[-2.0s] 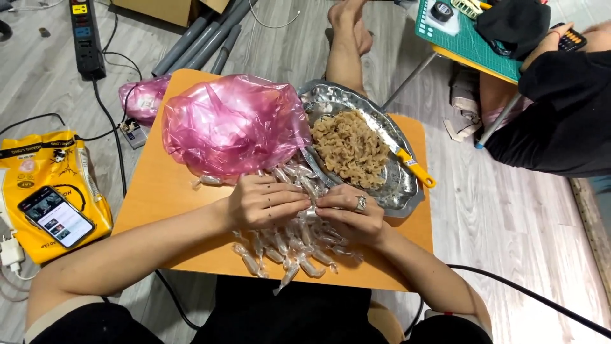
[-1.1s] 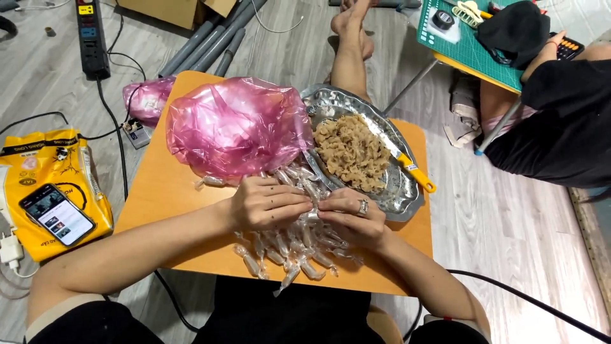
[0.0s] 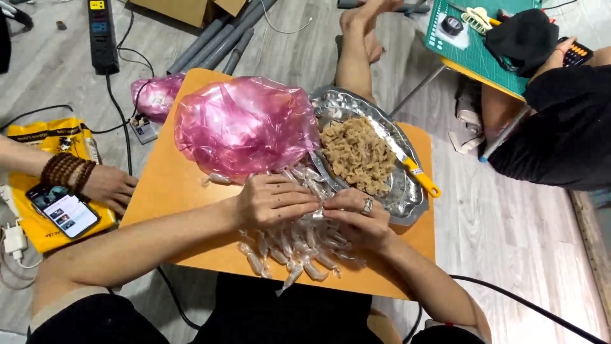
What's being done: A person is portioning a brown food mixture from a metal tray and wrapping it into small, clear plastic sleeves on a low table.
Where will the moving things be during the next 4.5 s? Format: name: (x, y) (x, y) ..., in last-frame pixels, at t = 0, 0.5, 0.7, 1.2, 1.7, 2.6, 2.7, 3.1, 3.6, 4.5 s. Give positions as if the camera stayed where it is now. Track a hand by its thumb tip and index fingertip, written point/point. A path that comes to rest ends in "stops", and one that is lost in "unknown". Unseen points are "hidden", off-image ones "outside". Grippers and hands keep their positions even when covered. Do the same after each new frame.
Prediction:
left hand: (302, 211)/(313, 206) (303, 210)/(314, 207) (303, 209)/(313, 206) (304, 209)/(313, 206) (301, 209)/(313, 206) (309, 206)/(316, 203) (306, 208)/(315, 203) (306, 194)/(313, 190) (310, 198)/(314, 190) (313, 200)/(315, 202)
right hand: (337, 209)/(325, 215) (332, 209)/(325, 215) (333, 209)/(325, 215) (331, 210)/(325, 214) (332, 210)/(326, 214) (330, 208)/(328, 201) (332, 206)/(329, 199) (332, 196)/(334, 189) (335, 196)/(340, 190) (330, 201)/(328, 201)

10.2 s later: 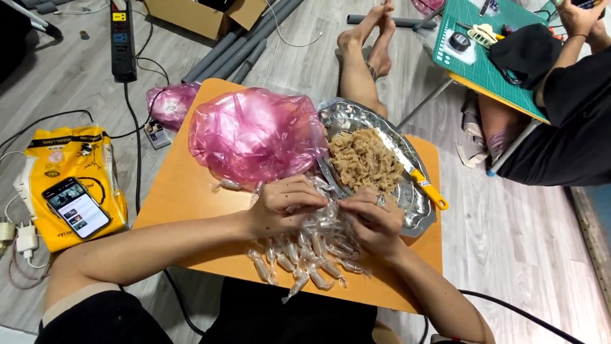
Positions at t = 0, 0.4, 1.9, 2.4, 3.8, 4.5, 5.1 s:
left hand: (319, 206)/(323, 206) (322, 207)/(324, 208) (318, 207)/(320, 206) (318, 211)/(322, 210) (317, 211)/(323, 210) (316, 206)/(323, 206) (309, 194)/(325, 196)
right hand: (343, 206)/(341, 207) (342, 206)/(341, 206) (335, 210)/(333, 208) (336, 215)/(333, 209) (337, 221)/(333, 210) (344, 209)/(339, 211) (353, 205)/(348, 204)

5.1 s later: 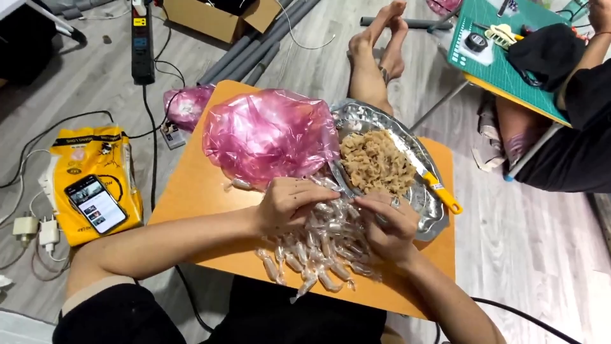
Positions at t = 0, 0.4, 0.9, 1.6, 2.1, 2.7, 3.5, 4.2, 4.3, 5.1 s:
yellow-handled knife: (431, 180) (431, 180) (431, 180) (446, 179) (468, 146) (447, 158) (438, 154) (432, 150) (435, 152) (442, 158)
clear plastic wrapper sheet: (342, 214) (336, 215) (325, 209) (324, 201) (322, 197) (323, 200) (321, 196) (316, 201) stops
clear plastic wrapper sheet: (353, 225) (356, 229) (418, 204) (465, 208) (482, 157) hidden hidden hidden hidden (489, 164)
left hand: (317, 195)/(332, 197) (326, 204)/(332, 193) (322, 199)/(327, 197) (324, 196)/(330, 192) (321, 190)/(326, 188) (322, 195)/(327, 189) stops
right hand: (361, 206)/(355, 205) (367, 205)/(354, 202) (437, 189)/(414, 171) (464, 204)/(474, 199) (488, 130)/(505, 121) (465, 148)/(476, 131) (456, 139)/(459, 128) (464, 146)/(462, 138) (463, 148)/(463, 138) (477, 148)/(479, 143)

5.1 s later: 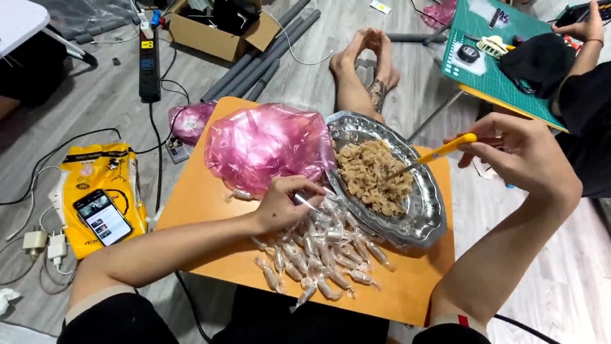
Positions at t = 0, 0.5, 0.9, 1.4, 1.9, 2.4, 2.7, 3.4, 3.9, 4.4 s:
yellow-handled knife: (431, 158) (428, 154) (426, 154) (421, 148) (416, 144) (411, 137) (416, 128) (422, 130) (421, 130) (427, 130)
clear plastic wrapper sheet: (480, 162) (480, 163) (477, 163) (449, 144) (422, 127) hidden hidden hidden (424, 118) (422, 127)
right hand: (468, 148)/(469, 143) (464, 148)/(463, 141) (462, 145)/(458, 139) (452, 136)/(444, 128) (438, 116)/(429, 116) (433, 101)/(430, 113) (435, 87)/(433, 94) (460, 96)/(440, 90) (464, 94)/(436, 97) (482, 95)/(452, 103)

